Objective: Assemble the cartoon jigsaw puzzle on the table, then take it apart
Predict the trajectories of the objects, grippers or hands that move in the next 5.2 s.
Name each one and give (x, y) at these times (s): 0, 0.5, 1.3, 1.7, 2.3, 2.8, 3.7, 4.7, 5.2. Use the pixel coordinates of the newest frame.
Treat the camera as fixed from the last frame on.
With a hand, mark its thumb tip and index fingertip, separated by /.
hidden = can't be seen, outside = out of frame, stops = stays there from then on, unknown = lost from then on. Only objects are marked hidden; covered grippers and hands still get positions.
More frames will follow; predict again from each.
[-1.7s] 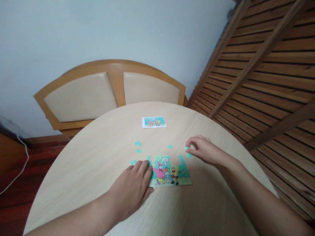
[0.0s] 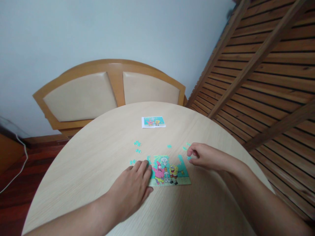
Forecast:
turquoise jigsaw piece: (190, 158) (169, 152) (150, 157) stops
right hand: (192, 160)/(190, 159) (170, 152)/(166, 151) (153, 157)/(151, 157) (156, 156)/(152, 152) (153, 156)/(153, 157) (153, 156)/(151, 156) (154, 159)/(151, 156) stops

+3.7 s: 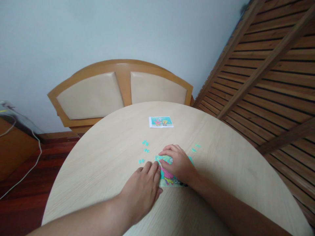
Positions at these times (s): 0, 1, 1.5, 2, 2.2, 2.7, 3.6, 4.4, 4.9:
turquoise jigsaw piece: (159, 158) (160, 158) (160, 158) (167, 152) stops
turquoise jigsaw piece: (142, 161) (142, 161) (142, 161) (142, 161) (142, 161) (145, 165) (143, 153) (140, 157) (140, 157)
left hand: (162, 188)/(160, 169) (161, 189)/(161, 170) (161, 185)/(161, 170) (139, 165)/(137, 161) (138, 164)/(138, 161) (139, 163)/(144, 165) (144, 148)/(143, 151) (145, 151)/(145, 151) (143, 145)/(144, 141)
right hand: (162, 160)/(159, 156) (162, 160)/(161, 157) (162, 160)/(161, 157) (170, 151)/(167, 150) (172, 150)/(169, 149) (172, 149)/(168, 148) (176, 151)/(172, 149) (177, 151)/(173, 148) (184, 147)/(180, 146)

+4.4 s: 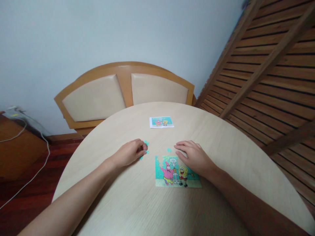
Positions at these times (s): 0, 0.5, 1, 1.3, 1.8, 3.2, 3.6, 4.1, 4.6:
light green jigsaw piece: (198, 146) (198, 146) (198, 146) (198, 146) (198, 146) (198, 149) (175, 152) (160, 156) (164, 155)
left hand: (145, 152)/(146, 151) (144, 145)/(144, 141) (143, 146)/(146, 144) (143, 146)/(144, 144) (144, 146)/(145, 146) (144, 145)/(147, 145) (156, 162)/(159, 148) (159, 171)/(160, 151) (159, 171)/(159, 151)
right hand: (178, 151)/(174, 148) (184, 147)/(180, 145) (195, 145)/(193, 143) (201, 145)/(200, 144) (200, 148)/(198, 148) (197, 149)/(195, 149) (174, 152)/(173, 152) (163, 156)/(162, 156) (167, 153)/(164, 152)

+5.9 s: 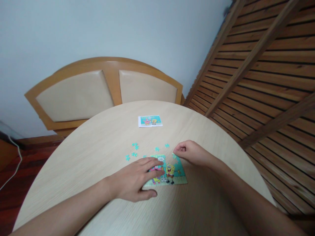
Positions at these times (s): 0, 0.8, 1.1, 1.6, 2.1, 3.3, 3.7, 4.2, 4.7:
light green jigsaw piece: (174, 155) (173, 154) (169, 155) (167, 156) (166, 157) (166, 156) (166, 157) hidden hidden
left hand: (156, 197)/(166, 174) (156, 192)/(166, 174) stops
right hand: (174, 153)/(174, 156) (174, 153)/(174, 156) (170, 150)/(170, 154) (168, 152)/(168, 155) (167, 152)/(169, 155) (167, 158)/(165, 155) (166, 159)/(164, 158) (157, 150)/(157, 147) (162, 150)/(158, 146)

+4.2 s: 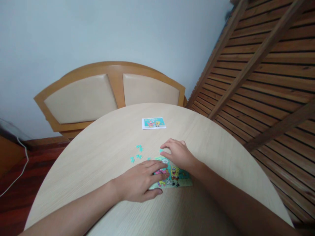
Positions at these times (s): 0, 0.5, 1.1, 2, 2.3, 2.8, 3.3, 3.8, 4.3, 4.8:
turquoise jigsaw piece: (161, 151) (165, 150) (175, 156) (175, 158) stops
right hand: (161, 152)/(161, 149) (166, 152)/(162, 148) (176, 153)/(172, 154) (175, 155)/(173, 153) (176, 154)/(173, 151) (174, 155)/(172, 152) (174, 155)/(172, 153) (175, 155)/(171, 152) (174, 156)/(170, 154) (186, 153)/(184, 148)

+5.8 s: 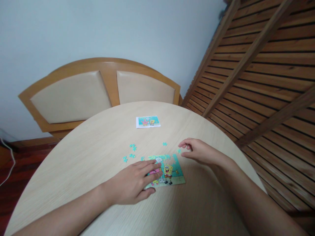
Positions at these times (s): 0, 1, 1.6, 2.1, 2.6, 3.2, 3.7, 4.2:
turquoise-green jigsaw piece: (179, 151) (166, 158) (164, 159) (164, 159) (163, 156) (151, 159) (151, 158) (152, 156)
left hand: (154, 192)/(162, 174) (155, 191)/(164, 174) (155, 191)/(163, 174) (155, 191)/(163, 174) (155, 191)/(163, 175) (151, 163)/(152, 165) (149, 161)/(152, 163) (148, 160)/(151, 160)
right hand: (181, 154)/(178, 148) (168, 158)/(164, 159) (166, 160)/(163, 161) (166, 159)/(164, 162) (167, 157)/(162, 157) (154, 163)/(152, 158) (154, 161)/(152, 157) (157, 156)/(152, 151)

